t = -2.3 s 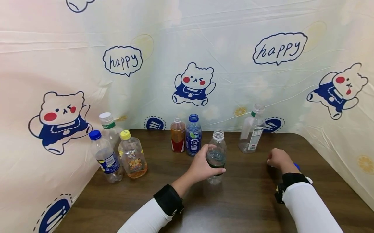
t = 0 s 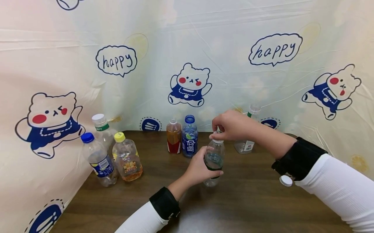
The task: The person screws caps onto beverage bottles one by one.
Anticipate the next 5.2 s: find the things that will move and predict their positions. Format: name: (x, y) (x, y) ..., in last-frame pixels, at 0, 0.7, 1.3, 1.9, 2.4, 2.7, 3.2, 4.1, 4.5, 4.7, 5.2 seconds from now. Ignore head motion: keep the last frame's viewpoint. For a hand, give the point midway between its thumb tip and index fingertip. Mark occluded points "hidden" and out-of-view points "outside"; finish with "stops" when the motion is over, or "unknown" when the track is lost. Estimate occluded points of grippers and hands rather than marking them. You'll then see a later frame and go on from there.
clear water bottle with dark green label: (213, 161) (214, 162) (216, 163) (215, 164) (217, 164) (216, 164) (215, 164) (208, 161) (204, 161) (201, 161) (186, 156)
white cap with green logo: (218, 133) (219, 137) (219, 136) (220, 136) (221, 138) (220, 137) (222, 138) (211, 136) (206, 135) (203, 135) (183, 131)
left hand: (217, 160) (218, 161) (219, 161) (219, 162) (220, 162) (220, 162) (219, 162) (211, 160) (207, 160) (204, 160) (186, 154)
right hand: (213, 137) (216, 138) (216, 136) (215, 137) (217, 138) (218, 138) (218, 140) (231, 150) (234, 160) (235, 163) (237, 164)

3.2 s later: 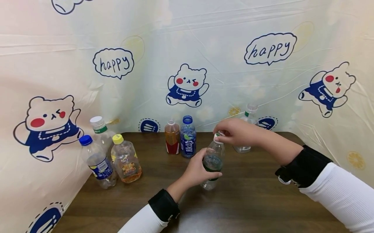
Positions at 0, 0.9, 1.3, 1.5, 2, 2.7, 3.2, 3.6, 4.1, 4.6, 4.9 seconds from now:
clear water bottle with dark green label: (213, 163) (205, 161) (201, 161) (199, 161) (183, 156) (156, 144) (149, 135) (144, 136) stops
white cap with green logo: (218, 137) (208, 135) (203, 135) (200, 135) (180, 131) (150, 122) (143, 116) (138, 118) stops
left hand: (217, 162) (208, 159) (205, 159) (202, 160) (184, 154) (155, 142) (147, 135) (144, 135) (140, 135) (137, 132) (145, 128)
right hand: (214, 139) (229, 149) (232, 159) (233, 162) (235, 163) stops

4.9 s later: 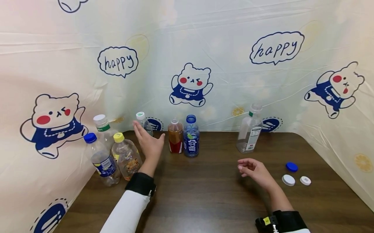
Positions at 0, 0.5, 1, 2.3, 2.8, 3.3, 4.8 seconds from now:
tea bottle with red and amber label: (175, 137) (175, 137) (175, 136) (173, 137) (171, 141) (177, 153) (210, 163)
left hand: (148, 127) (169, 135) (172, 133) (172, 133) (171, 136) (177, 147) (212, 157)

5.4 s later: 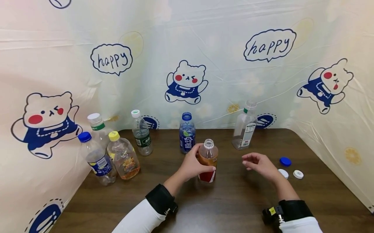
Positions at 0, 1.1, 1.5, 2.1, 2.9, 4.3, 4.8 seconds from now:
small white cap with red mark: (298, 174) hidden hidden (281, 157) (220, 133) (213, 139) (212, 139)

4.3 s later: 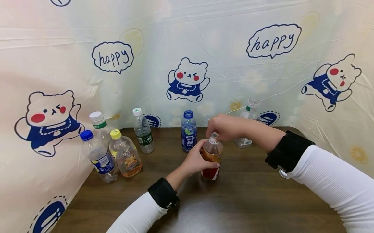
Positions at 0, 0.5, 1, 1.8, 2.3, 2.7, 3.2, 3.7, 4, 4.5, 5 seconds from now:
right hand: (212, 141) (211, 140) (210, 139) (212, 141) (211, 138) (211, 140) (212, 140) (213, 140) (212, 140) (228, 139) (231, 148)

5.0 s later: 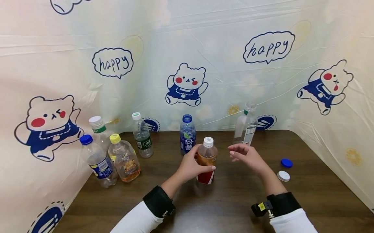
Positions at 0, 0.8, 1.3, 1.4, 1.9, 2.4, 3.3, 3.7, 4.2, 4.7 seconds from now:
tea bottle with red and amber label: (206, 162) (206, 163) (203, 165) (200, 165) (178, 160) (159, 152) (152, 147) stops
small white cap with red mark: (208, 142) (207, 143) (203, 144) (201, 144) (176, 140) (156, 134) (148, 131) stops
left hand: (209, 156) (208, 157) (204, 158) (202, 158) (178, 153) (156, 147) (149, 143) (148, 142) (148, 140) (155, 139)
right hand: (230, 151) (234, 160) (234, 161) stops

